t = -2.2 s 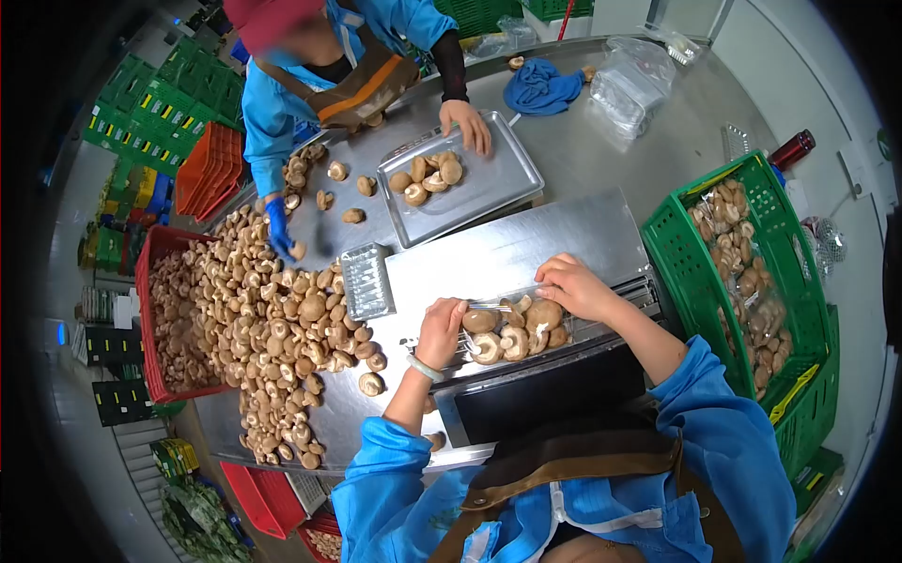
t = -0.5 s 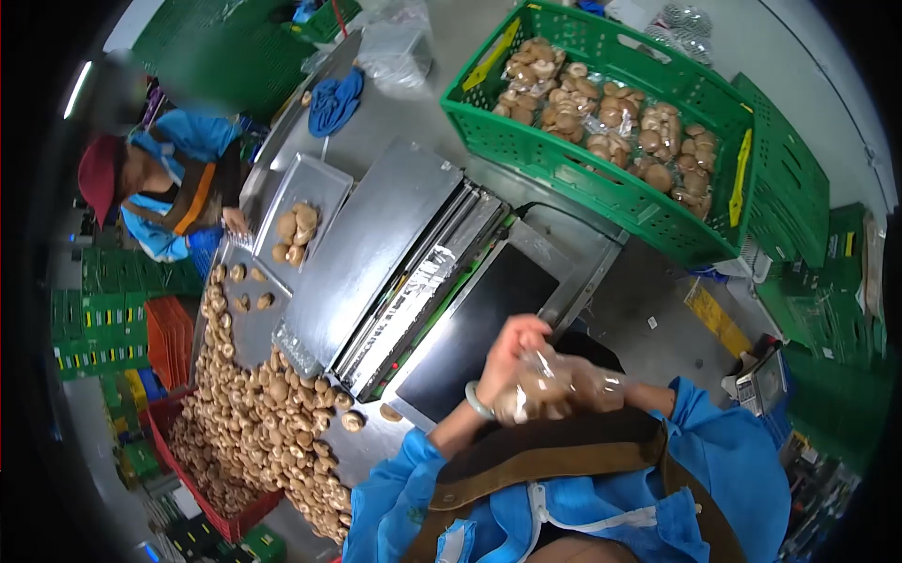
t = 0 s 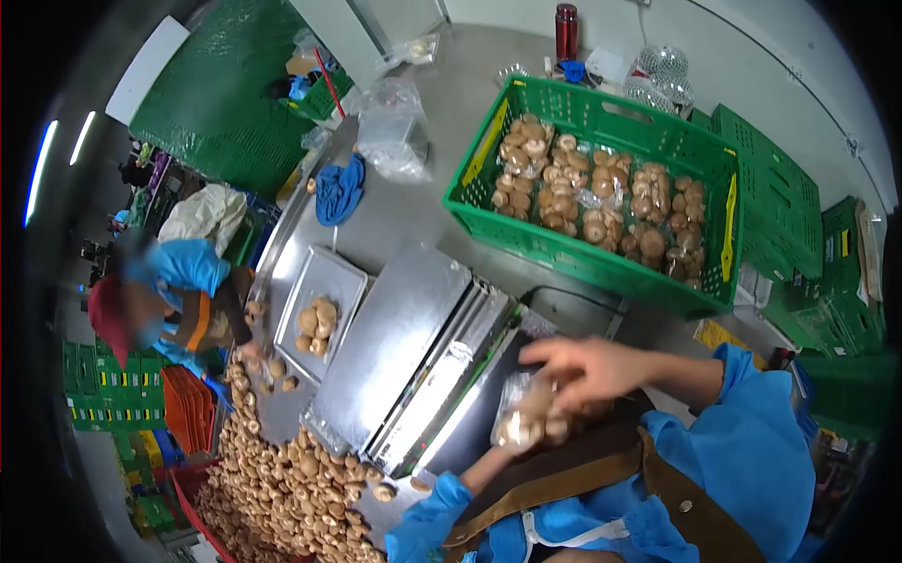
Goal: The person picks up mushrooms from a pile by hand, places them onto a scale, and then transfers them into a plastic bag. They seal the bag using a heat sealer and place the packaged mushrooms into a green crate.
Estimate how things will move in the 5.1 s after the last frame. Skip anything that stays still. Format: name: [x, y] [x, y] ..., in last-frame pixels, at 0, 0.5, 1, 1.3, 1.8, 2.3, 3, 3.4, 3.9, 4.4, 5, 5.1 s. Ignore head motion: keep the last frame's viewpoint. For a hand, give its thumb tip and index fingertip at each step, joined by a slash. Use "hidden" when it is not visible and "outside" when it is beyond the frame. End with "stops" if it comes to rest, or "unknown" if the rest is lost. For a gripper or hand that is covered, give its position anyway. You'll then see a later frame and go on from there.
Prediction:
clear tray of mushrooms: [543, 415] [569, 156] hidden hidden hidden hidden hidden hidden hidden hidden hidden hidden
clear tray of mushrooms: [316, 325] [316, 325] [316, 325] [318, 327] [373, 372] [372, 373] [389, 382] [394, 411] [480, 429] [517, 428] [578, 454] [581, 465]
left hand: [551, 419]/[550, 395] [382, 348]/[384, 348] [324, 344]/[292, 341] [321, 348]/[289, 340] [382, 408]/[332, 394] [388, 443]/[389, 447] [351, 386]/[349, 378] [346, 429]/[356, 429] [437, 445]/[441, 448] [445, 456]/[440, 464] [565, 432]/[562, 408] [574, 449]/[584, 420]
right hand: [560, 406]/[528, 358] [579, 144]/[589, 140] [323, 293]/[326, 274] [316, 319]/[313, 288] [378, 369]/[380, 329] [443, 362]/[453, 356] [368, 346]/[375, 342] [374, 376]/[392, 371] [471, 403]/[485, 388] [559, 369]/[564, 365] [561, 450]/[542, 450] [560, 456]/[546, 443]

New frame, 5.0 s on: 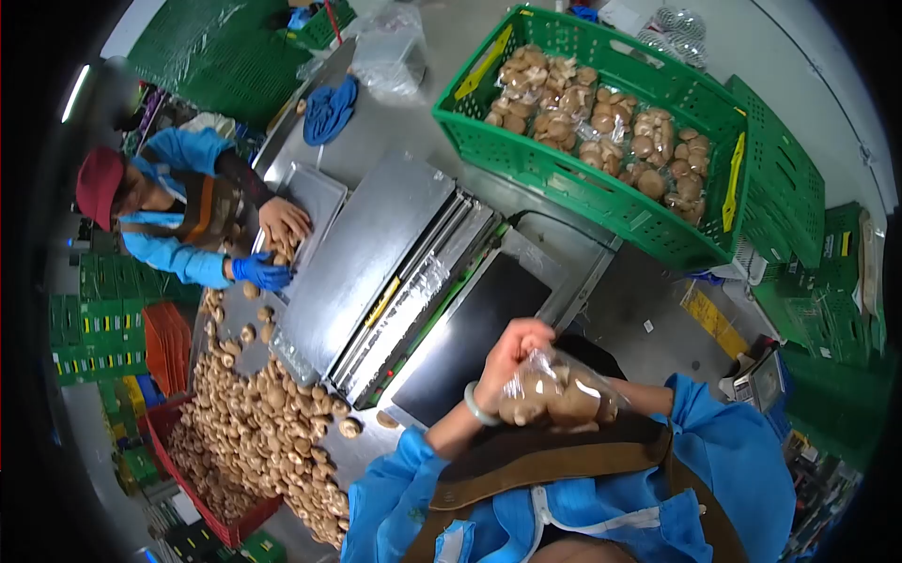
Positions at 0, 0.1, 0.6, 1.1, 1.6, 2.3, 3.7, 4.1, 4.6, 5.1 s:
clear tray of mushrooms: [557, 394] [559, 407] [608, 117] [575, 102] hidden hidden hidden hidden hidden hidden
clear tray of mushrooms: [282, 242] [282, 242] [282, 242] [282, 242] [282, 245] [331, 284] [367, 316] [408, 372] [457, 360] [519, 336]
left hand: [545, 360]/[543, 332] [555, 377]/[568, 344] [515, 270]/[518, 257] [266, 289]/[260, 286] [285, 260]/[262, 258] [326, 331]/[297, 331] [322, 326]/[329, 326] [354, 383]/[372, 386] [413, 391]/[411, 396] [444, 335]/[440, 316]
right hand: [538, 382]/[517, 381] [537, 390]/[523, 373] [623, 87]/[626, 72] [587, 51]/[599, 42] [283, 228]/[283, 212] [358, 251]/[358, 223] [361, 271]/[370, 268] [391, 313]/[416, 318] [466, 321]/[474, 307] [569, 289]/[573, 286]

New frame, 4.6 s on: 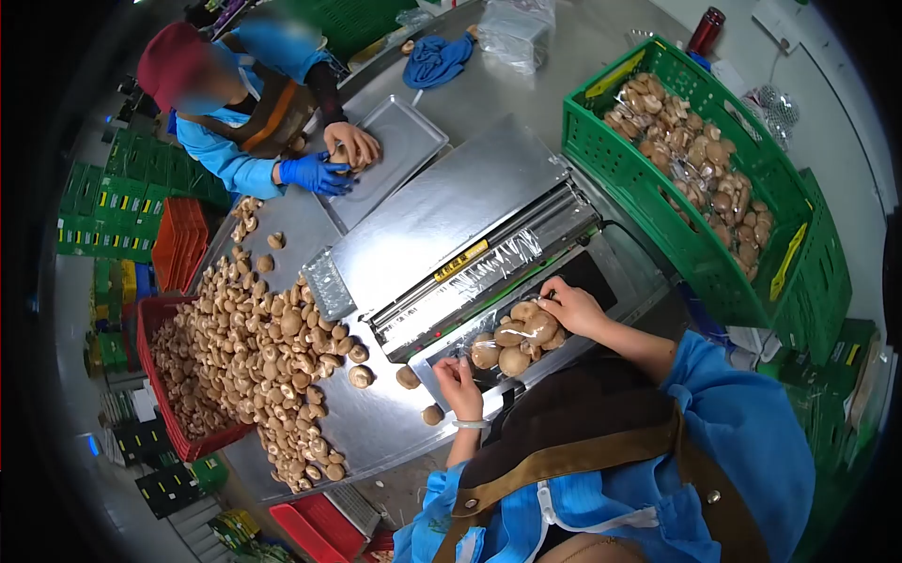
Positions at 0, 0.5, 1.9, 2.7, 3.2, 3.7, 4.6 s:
clear tray of mushrooms: [516, 339] [576, 334] [740, 203] hidden hidden hidden hidden
clear tray of mushrooms: [347, 155] [347, 155] [347, 155] [359, 174] [424, 235] [424, 233] [445, 271]
left hand: [460, 358]/[456, 363] [509, 311]/[514, 292] [512, 246]/[515, 245] [354, 194]/[328, 172] [424, 273]/[380, 229] [406, 319]/[398, 329] [399, 263]/[402, 264]
right hand: [540, 304]/[550, 293] [629, 306]/[633, 303] [750, 173]/[754, 187] [361, 160]/[371, 137] [440, 230]/[443, 193] [513, 244]/[528, 240] [443, 227]/[448, 225]

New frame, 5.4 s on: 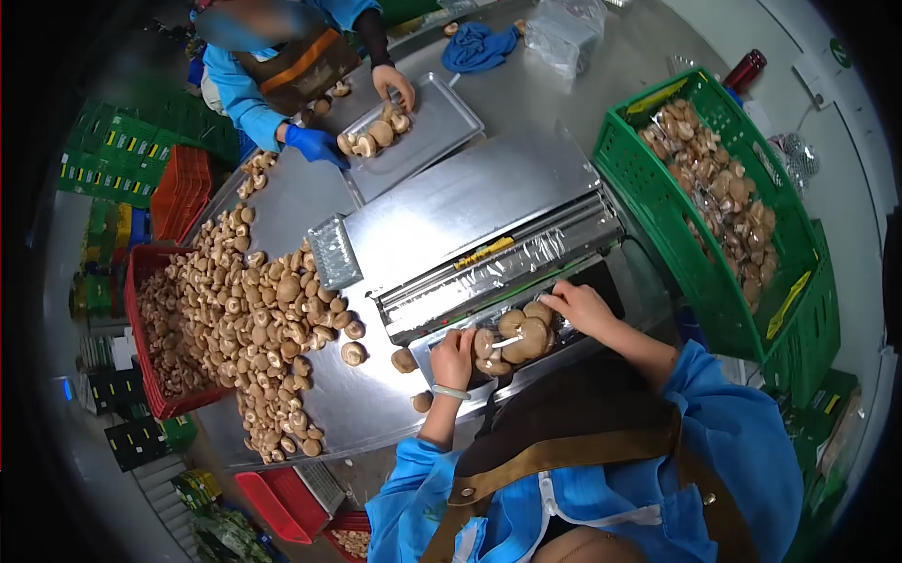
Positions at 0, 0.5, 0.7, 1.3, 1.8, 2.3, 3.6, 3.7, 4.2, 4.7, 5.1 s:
clear tray of mushrooms: [513, 339] [555, 354] [569, 349] [621, 419] [790, 262] [759, 272] hidden hidden hidden hidden hidden
clear tray of mushrooms: [375, 132] [375, 132] [375, 132] [375, 132] [375, 132] [375, 132] [400, 154] [427, 183] [447, 215] stops
left hand: [471, 328]/[465, 339] [463, 345]/[456, 351] [509, 323]/[517, 308] [642, 415]/[654, 396] [655, 361]/[659, 354] [527, 376]/[532, 375] [379, 174]/[358, 153] [395, 203]/[382, 179] [407, 237]/[391, 206] [410, 219]/[406, 199] [402, 227]/[387, 204]
right hand: [546, 299]/[560, 300] [637, 323]/[645, 323] [629, 325]/[632, 325] [647, 376]/[635, 362] [811, 253]/[820, 252] [772, 256]/[777, 252] [424, 160]/[428, 116] [450, 194]/[456, 145] [480, 228]/[483, 171] [484, 225]/[482, 173] [481, 220]/[482, 166]

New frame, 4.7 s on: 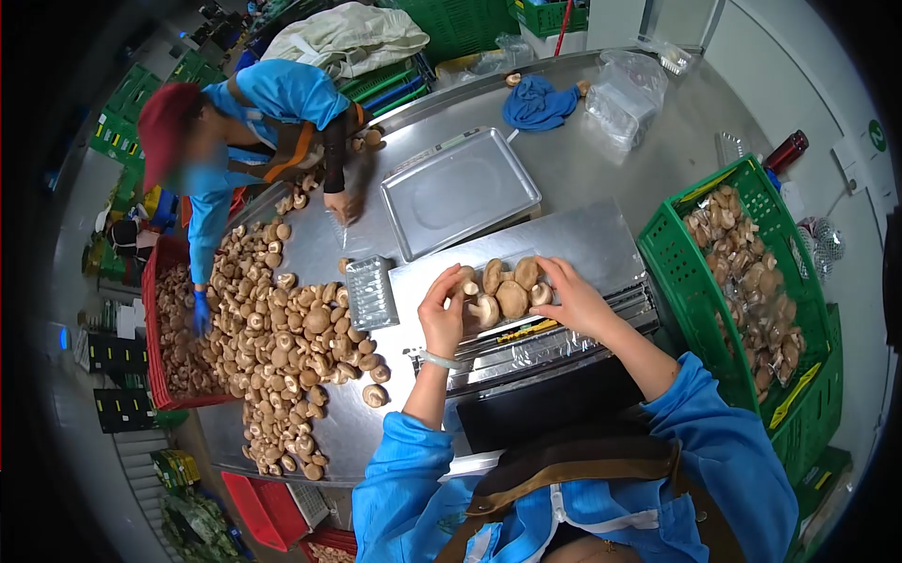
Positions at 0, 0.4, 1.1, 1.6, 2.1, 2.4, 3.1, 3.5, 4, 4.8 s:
clear tray of mushrooms: [503, 293] [500, 292] [505, 294] [505, 294] [511, 330] [524, 357] [557, 422] [598, 424] [631, 502] [727, 242]
left hand: [463, 292]/[463, 272] [455, 299]/[442, 272] [425, 373]/[412, 375] [377, 324]/[389, 332] [468, 307]/[474, 298] [467, 339]/[469, 345] [497, 418]/[487, 421] [532, 399]/[534, 391] [653, 477]/[659, 461] [632, 377]/[633, 375]
right hand: [536, 311]/[542, 259] [534, 306]/[542, 252] [614, 314]/[626, 307] [637, 268]/[630, 280] [528, 290]/[529, 286] [554, 310]/[567, 317] [599, 393]/[608, 386] [662, 408]/[666, 409] [609, 468]/[604, 472] [743, 234]/[737, 231]

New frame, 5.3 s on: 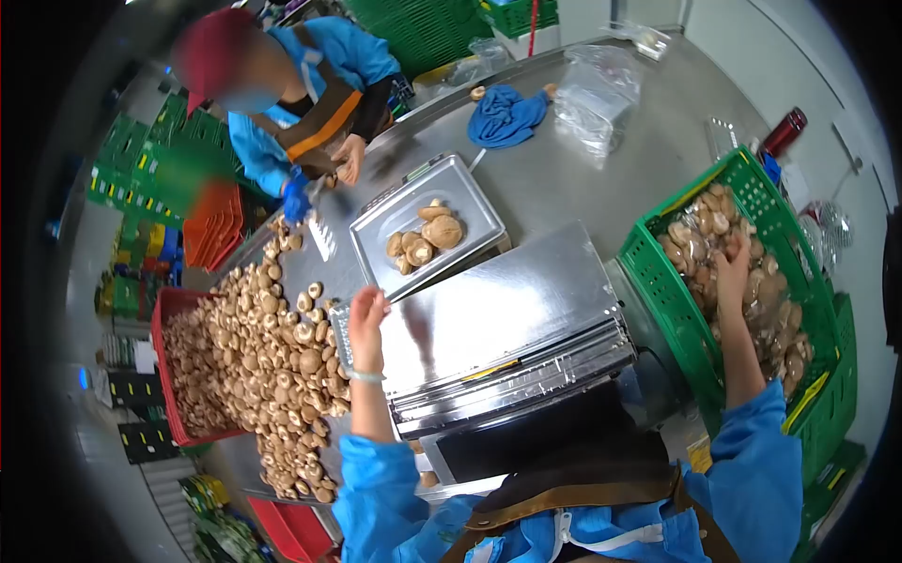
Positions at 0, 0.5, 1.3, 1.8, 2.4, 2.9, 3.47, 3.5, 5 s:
clear tray of mushrooms: [424, 238] [418, 235] [453, 346] [453, 346] [459, 365] [454, 432] [481, 499] [482, 500] [579, 534]
left hand: [381, 298]/[377, 288] [417, 262]/[385, 236] [414, 392]/[375, 366] [393, 413]/[396, 424] [420, 339]/[420, 339] [398, 412]/[408, 418] [421, 473]/[435, 483] [423, 474]/[436, 485] [587, 517]/[598, 502]
right hand: [716, 242]/[722, 231] [434, 241]/[436, 199] [516, 355]/[526, 306] [553, 376]/[562, 386] [479, 308]/[485, 308] [490, 396]/[512, 387] [524, 469]/[543, 470] [525, 471]/[545, 473] [569, 498]/[554, 491]

